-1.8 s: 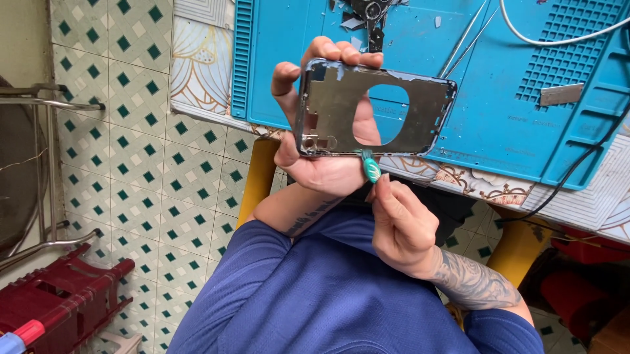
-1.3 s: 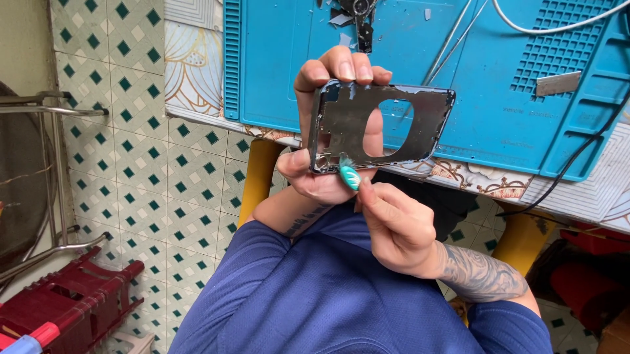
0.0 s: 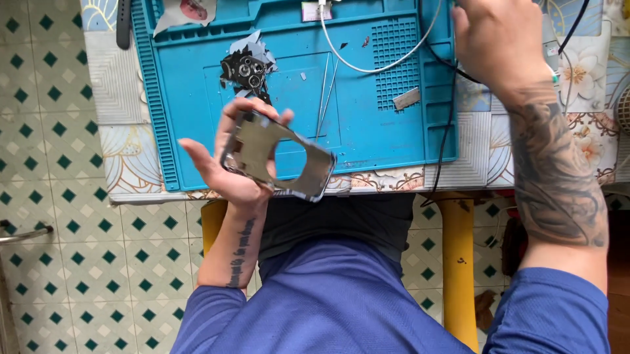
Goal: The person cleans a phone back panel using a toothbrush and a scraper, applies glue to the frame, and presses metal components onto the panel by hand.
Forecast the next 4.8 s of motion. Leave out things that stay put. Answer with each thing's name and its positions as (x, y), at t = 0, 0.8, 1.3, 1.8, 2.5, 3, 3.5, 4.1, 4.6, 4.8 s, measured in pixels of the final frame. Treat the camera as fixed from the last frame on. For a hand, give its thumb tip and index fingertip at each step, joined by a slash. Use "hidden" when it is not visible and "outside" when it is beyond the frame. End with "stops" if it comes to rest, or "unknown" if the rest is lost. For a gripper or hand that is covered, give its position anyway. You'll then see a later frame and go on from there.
metal phone back panel with round cutout: (279, 157) (218, 160) (229, 154) (275, 147) (313, 146) (322, 140) stops
green and white toothbrush: (554, 77) (468, 57) stops
flat metal scraper blade: (407, 98) (407, 98) (407, 98) (407, 98) (351, 128) (323, 120) (330, 114) stops
left hand: (186, 147)/(256, 109) (158, 201)/(166, 149) (232, 192)/(180, 125) (279, 180)/(239, 123) (317, 182)/(297, 133) (327, 170)/(318, 135) (327, 169)/(318, 133) (328, 170)/(318, 137) stops
right hand: (464, 17)/(458, 3) (343, 140)/(317, 134) (289, 5)/(288, 17) (384, 61)/(399, 54) (364, 126)/(364, 125) (334, 126)/(330, 124) (334, 124)/(332, 121) (326, 125)/(340, 127) stops

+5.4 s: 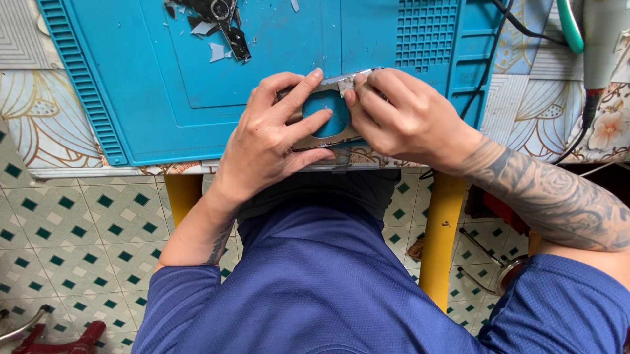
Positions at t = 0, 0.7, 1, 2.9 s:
metal phone back panel with round cutout: (330, 110) (329, 107) (333, 111) (329, 75)
flat metal scraper blade: (348, 86) (345, 86) (345, 88) outside
left hand: (337, 153)/(323, 116) (333, 151)/(318, 116) (330, 155)/(321, 118) (339, 131)/(310, 81)
right hand: (347, 93)/(367, 103) (335, 100)/(343, 97) (334, 97)/(346, 98) (408, 51)/outside

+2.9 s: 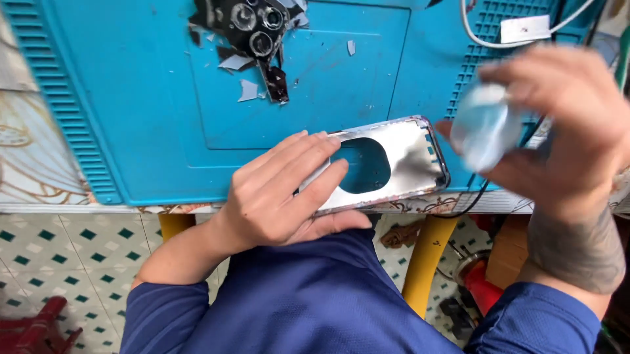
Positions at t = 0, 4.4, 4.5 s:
metal phone back panel with round cutout: (366, 165) (362, 182) (364, 183)
flat metal scraper blade: (525, 29) hidden (493, 40)

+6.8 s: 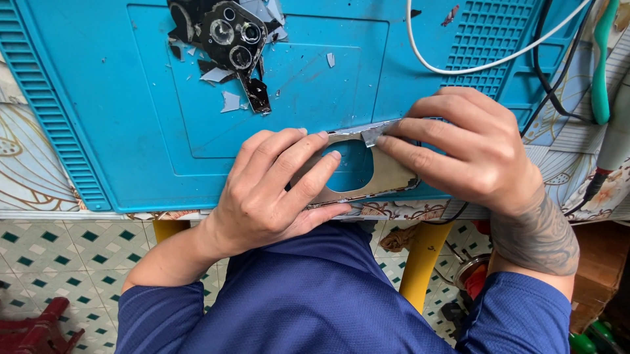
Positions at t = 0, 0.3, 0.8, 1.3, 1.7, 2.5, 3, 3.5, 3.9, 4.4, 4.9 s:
flat metal scraper blade: (377, 134) (378, 132) (372, 138) (368, 138) (370, 137) (366, 143) (419, 122) (388, 124) (387, 128) (388, 128) (381, 121)
left hand: (355, 209)/(335, 158) (353, 210)/(332, 158) (350, 204)/(326, 161) (349, 200)/(318, 168) (349, 198)/(315, 168) (346, 202)/(315, 177) (368, 204)/(334, 170) (375, 220)/(354, 178) (368, 208)/(350, 178) (365, 208)/(345, 181) (367, 204)/(341, 183)
right hand: (393, 148)/(381, 140) (378, 146)/(369, 143) (367, 151)/(360, 146) (362, 151)/(360, 149) (355, 148)/(366, 156) (360, 160)/(362, 153) (427, 115)/(427, 123) (399, 127)/(404, 122) (395, 131)/(405, 131) (396, 131)/(405, 126) (389, 117)/(410, 138)

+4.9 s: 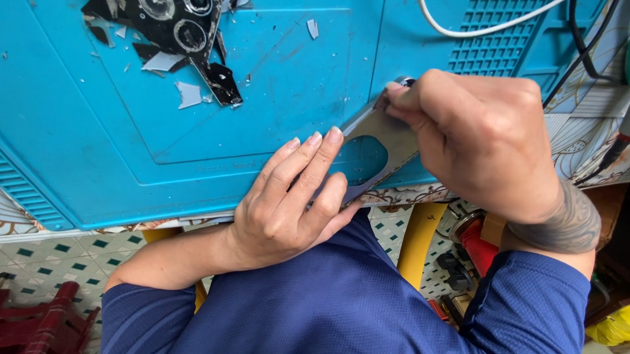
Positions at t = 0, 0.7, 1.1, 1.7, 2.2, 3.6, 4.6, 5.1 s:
metal phone back panel with round cutout: (364, 155) (362, 158) (362, 157) (361, 159) (356, 165) (354, 169) (357, 160) (356, 174)
flat metal scraper blade: (382, 100) (383, 109) (384, 111) (381, 117) (357, 128) hidden (391, 102) (387, 129)
left hand: (369, 200)/(338, 179) (367, 198)/(335, 178) (365, 195)/(331, 181) (364, 198)/(331, 179) (364, 201)/(336, 178) (362, 206)/(332, 189) (361, 202)/(329, 186) (356, 209)/(336, 198)
right hand: (392, 95)/(418, 120) (393, 107)/(408, 112) (388, 110)/(404, 116) (393, 113)/(399, 114) (370, 126)/(385, 112) (387, 121)/(374, 119) (397, 110)/(407, 86) (401, 127)/(396, 115)

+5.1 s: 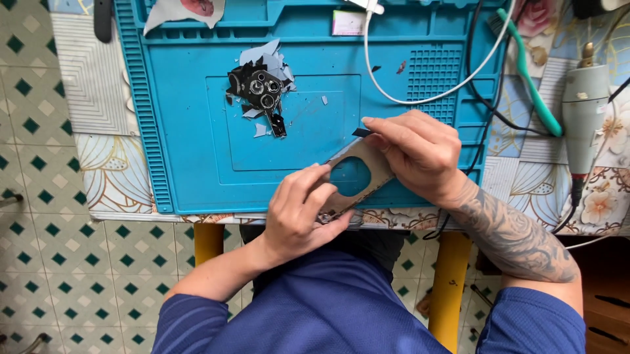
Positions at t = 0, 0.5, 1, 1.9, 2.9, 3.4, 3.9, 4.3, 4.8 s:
metal phone back panel with round cutout: (350, 175) (335, 171) (378, 206) (312, 161) (342, 137) (344, 136) (341, 135) (338, 137) (336, 137)
flat metal scraper blade: (362, 133) (349, 181) (343, 192) (386, 146) (377, 155) (356, 161) (352, 158) stops
left hand: (353, 207)/(336, 188) (354, 199)/(330, 206) (392, 230)/(373, 201) (265, 153)/(254, 128) (347, 159)/(338, 137) (338, 163)/(335, 151) (336, 152)/(343, 146) stops
right hand: (371, 132)/(366, 122) (352, 179)/(338, 158) (348, 186)/(343, 164) (386, 143)/(388, 124) (380, 157)/(379, 148) (367, 162)/(358, 153) (358, 145)/(362, 156) (362, 143)/(369, 159) (360, 149)/(366, 158)

